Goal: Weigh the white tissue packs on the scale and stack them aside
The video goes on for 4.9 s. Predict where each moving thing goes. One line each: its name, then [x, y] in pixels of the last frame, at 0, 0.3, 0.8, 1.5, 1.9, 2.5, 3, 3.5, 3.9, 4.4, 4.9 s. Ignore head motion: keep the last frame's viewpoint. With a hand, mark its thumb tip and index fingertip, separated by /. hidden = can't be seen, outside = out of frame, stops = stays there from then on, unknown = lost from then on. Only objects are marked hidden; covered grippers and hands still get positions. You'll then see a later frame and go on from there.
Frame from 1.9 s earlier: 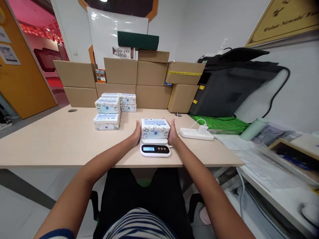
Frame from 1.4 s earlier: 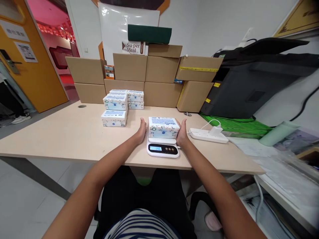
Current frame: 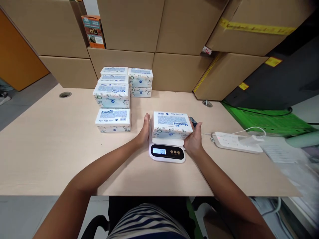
white tissue pack: [172, 125] [172, 125] [172, 125] [172, 125] [172, 125] [172, 125] [130, 107] [107, 111] [106, 113] [106, 110] [106, 110]
white tissue pack: [141, 78] [141, 78] [141, 78] [141, 78] [141, 78] [141, 78] [141, 78] [141, 78] [141, 78] [136, 86] [156, 89]
left hand: [143, 115]/[146, 111] [145, 115]/[146, 111] [145, 117]/[145, 111] [145, 116]/[145, 111] [144, 116]/[145, 111] [144, 119]/[143, 110] [120, 124]/[100, 90] [103, 123]/[95, 112] [102, 126]/[99, 118] [104, 128]/[100, 118] [95, 124]/[67, 112]
right hand: [201, 122]/[184, 113] [201, 121]/[183, 114] [203, 121]/[185, 114] [200, 121]/[183, 113] [200, 121]/[182, 114] [207, 120]/[186, 112] [138, 125]/[149, 91] [118, 117]/[116, 105] [128, 81]/[128, 70] [133, 94]/[133, 79] [157, 99]/[157, 77]

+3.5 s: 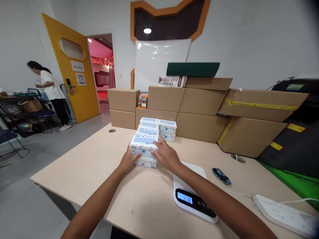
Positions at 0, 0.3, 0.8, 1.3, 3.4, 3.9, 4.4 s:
white tissue pack: [167, 126] [167, 126] [166, 129] [184, 135] [198, 171] stops
left hand: [141, 153]/[136, 144] [140, 156]/[137, 149] [140, 158]/[138, 150] [136, 153]/[121, 141] unknown
right hand: [153, 151]/[153, 142] [162, 127]/[163, 119] [164, 135]/[165, 125] [186, 143]/[185, 126] [243, 179]/[229, 167] [240, 179]/[229, 167] [240, 182]/[229, 166]

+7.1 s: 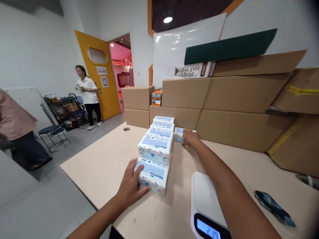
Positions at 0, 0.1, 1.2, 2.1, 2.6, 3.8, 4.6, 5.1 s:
white tissue pack: [183, 135] [182, 139] [224, 192] [225, 190] [230, 191] [230, 191] [230, 191] [237, 194]
left hand: [146, 186]/[142, 166] [147, 187]/[142, 167] [211, 210]/[196, 169] [217, 215]/[207, 181] unknown
right hand: [180, 145]/[181, 132] [185, 147]/[183, 136] [229, 209]/[246, 181] [231, 214]/[264, 196] [278, 227]/outside outside/[296, 209] outside/[294, 214] [253, 222]/[259, 200]

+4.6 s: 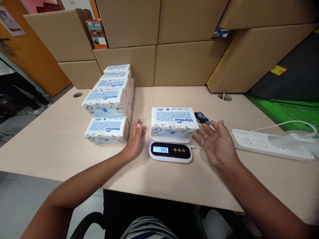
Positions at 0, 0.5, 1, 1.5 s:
white tissue pack: [173, 123] [176, 122] [100, 131] [100, 130]
right hand: [222, 117]/[208, 121] [183, 136]/[190, 121] [126, 160]/[137, 115] [125, 155]/[118, 130]

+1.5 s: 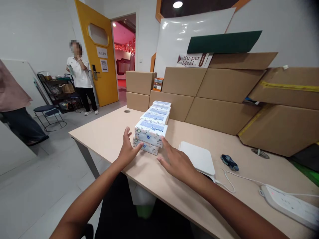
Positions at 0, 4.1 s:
white tissue pack: [151, 132] [203, 148]
right hand: [160, 155]/[160, 137] [213, 162]/[226, 153]

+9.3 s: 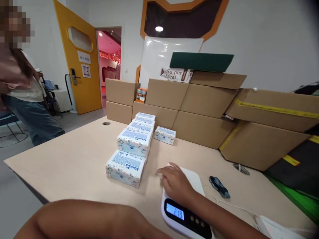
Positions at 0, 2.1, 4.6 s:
left hand: outside [169, 172]/[173, 163] unknown
right hand: [164, 178]/[155, 173] [244, 217]/[251, 186] unknown

